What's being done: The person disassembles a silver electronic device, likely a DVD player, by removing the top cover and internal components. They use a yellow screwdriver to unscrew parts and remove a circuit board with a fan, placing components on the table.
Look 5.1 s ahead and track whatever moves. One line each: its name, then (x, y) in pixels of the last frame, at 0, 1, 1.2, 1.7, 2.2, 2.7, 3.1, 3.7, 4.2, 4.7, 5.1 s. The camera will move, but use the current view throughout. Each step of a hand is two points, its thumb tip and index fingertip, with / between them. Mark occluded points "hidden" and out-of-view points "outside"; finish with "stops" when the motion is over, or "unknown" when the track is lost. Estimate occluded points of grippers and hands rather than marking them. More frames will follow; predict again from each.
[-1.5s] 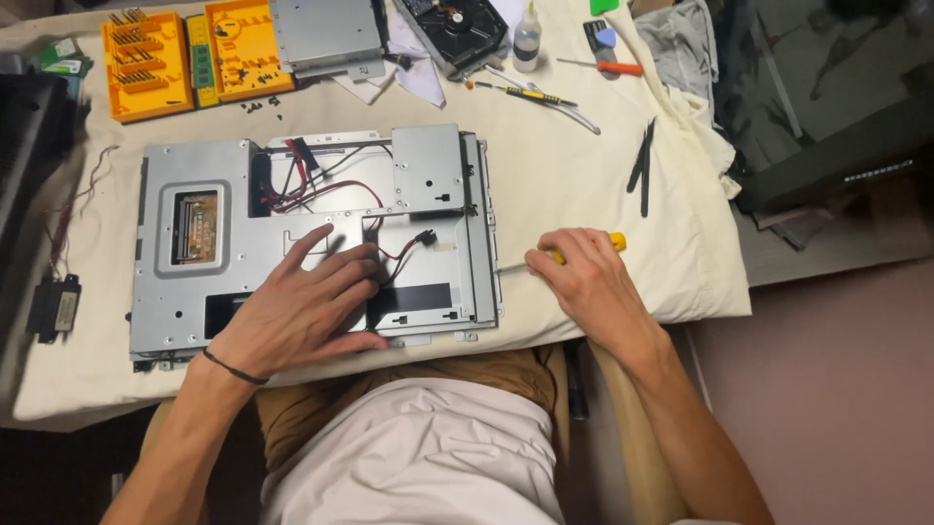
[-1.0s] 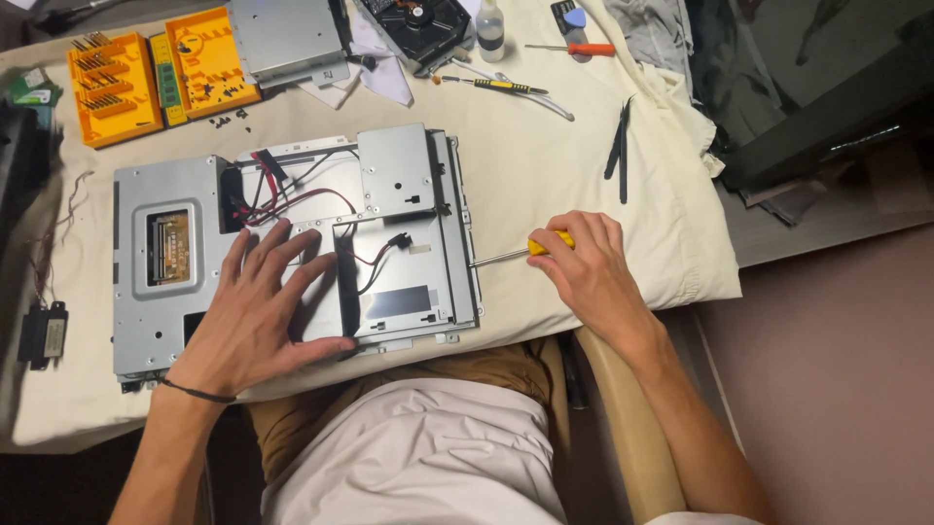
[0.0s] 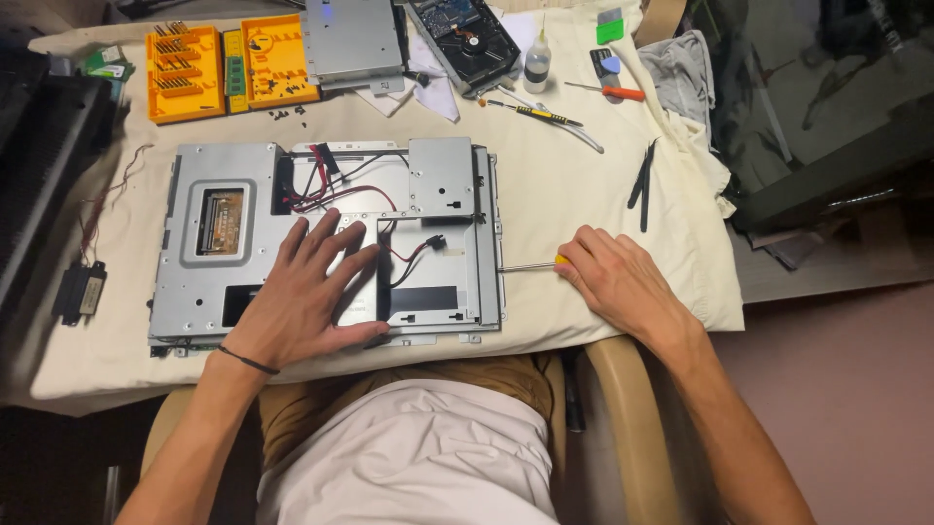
right hand: (562, 266)/(572, 266) (556, 272)/(559, 253) (562, 269)/(557, 266) (543, 268)/(542, 256) (531, 268)/(532, 273) (524, 267)/(522, 269) (523, 268)/(526, 270) (520, 270)/(515, 269) (519, 272)/(525, 266) stops

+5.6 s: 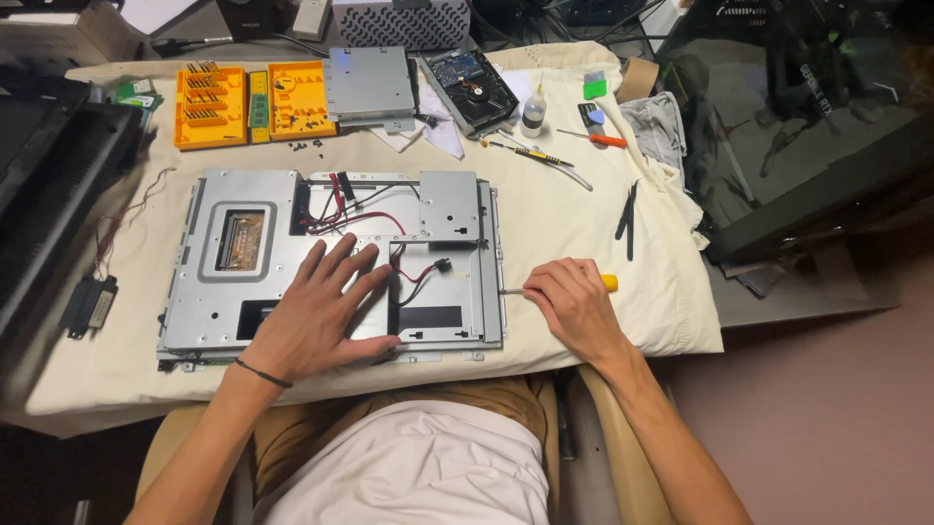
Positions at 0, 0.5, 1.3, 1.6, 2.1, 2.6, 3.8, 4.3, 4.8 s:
yellow-handled screwdriver: (562, 287) (562, 283) (556, 273) (454, 229) (422, 182) (523, 199) (559, 237) stops
small black screw: hidden hidden (502, 254) (383, 229) (340, 179) (302, 135) hidden hidden hidden
left hand: (401, 347)/(391, 271) (400, 345)/(390, 270) (395, 321)/(389, 265) (394, 244)/(394, 227) (307, 167)/(303, 164) (346, 246)/(347, 211) (407, 298)/(399, 254) stops
right hand: (524, 290)/(526, 289) (525, 290)/(525, 287) (531, 269)/(526, 270) (419, 229)/(418, 230) (392, 183)/(387, 180) (517, 187)/(509, 187) (538, 237)/(517, 236) stops

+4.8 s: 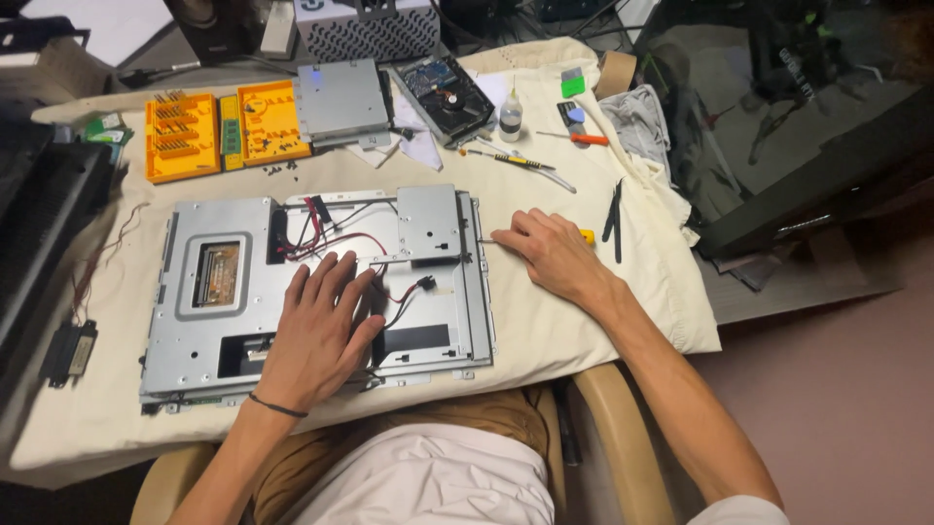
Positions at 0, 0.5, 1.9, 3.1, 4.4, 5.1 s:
right hand: (513, 240)/(500, 243) (512, 243)/(498, 245) (552, 246)/(544, 234) (531, 240)/(537, 230) (529, 249)/(528, 234) (538, 245)/(534, 231)

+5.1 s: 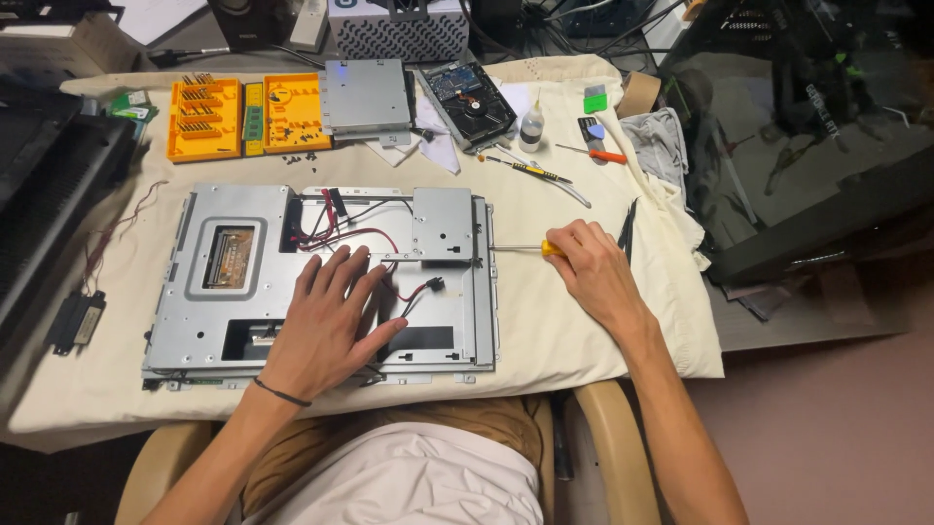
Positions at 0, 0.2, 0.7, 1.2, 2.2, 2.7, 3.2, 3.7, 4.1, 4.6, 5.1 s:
yellow-handled screwdriver: (550, 248) (550, 248) (550, 247) (549, 248) (550, 247) (548, 250) (545, 254) (546, 254) (550, 253) (518, 225) (383, 172)
small black screw: hidden hidden hidden hidden hidden hidden hidden hidden hidden (462, 199) (315, 161)
left hand: (405, 323)/(384, 270) (404, 324)/(383, 270) (404, 323)/(383, 270) (404, 322)/(383, 269) (402, 322)/(383, 271) (402, 321)/(381, 270) (399, 318)/(382, 269) (396, 317)/(382, 270) (394, 316)/(382, 269) (393, 313)/(380, 268) (302, 207)/(294, 186)
right hand: (549, 259)/(546, 245) (544, 252)/(548, 244) (546, 255)/(547, 243) (547, 255)/(543, 246) (541, 253)/(545, 242) (540, 258)/(542, 249) (538, 256)/(538, 256) (538, 254)/(542, 251) (539, 257)/(544, 248) (507, 232)/(514, 219) (374, 179)/(378, 163)

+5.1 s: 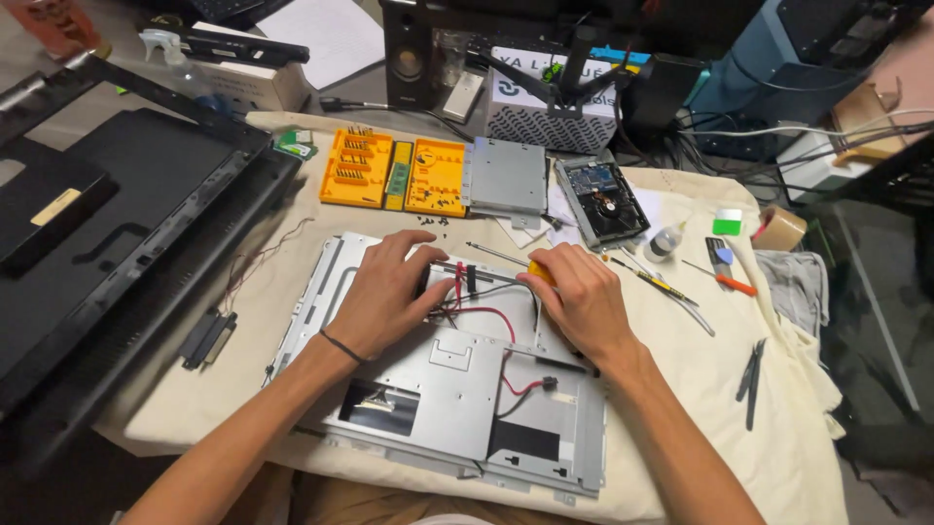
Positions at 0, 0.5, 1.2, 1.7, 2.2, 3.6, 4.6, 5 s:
yellow-handled screwdriver: (534, 268) (506, 241) (627, 329) (631, 380) (689, 373) (479, 397) (312, 307) (319, 301)
silver metal device chassis: (445, 362) (445, 362) (438, 361) (451, 357) (476, 366) (520, 365) stops
small black screw: (471, 244) (447, 220) hidden hidden hidden hidden hidden hidden
left hand: (449, 284)/(444, 261) (442, 222)/(448, 217) (317, 324)/(316, 276) (322, 338)/(318, 289) (343, 341)/(345, 293) (385, 411)/(392, 357) (310, 310)/(301, 309) (316, 303)/(309, 305)
right hand: (523, 273)/(531, 259) (497, 246)/(501, 232) (592, 337)/(610, 335) (611, 377)/(593, 371) (673, 359)/(652, 358) (459, 399)/(444, 403) (539, 329)/(533, 330) (566, 329)/(561, 330)

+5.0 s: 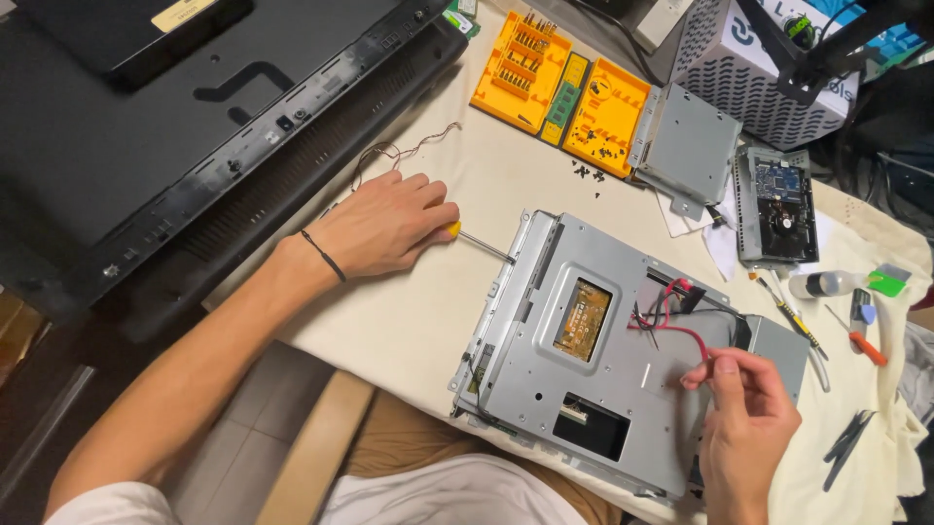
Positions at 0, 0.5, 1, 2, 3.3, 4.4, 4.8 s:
right hand: (724, 357)/(714, 354) (730, 390)/(721, 387) (724, 390)/(715, 386) stops

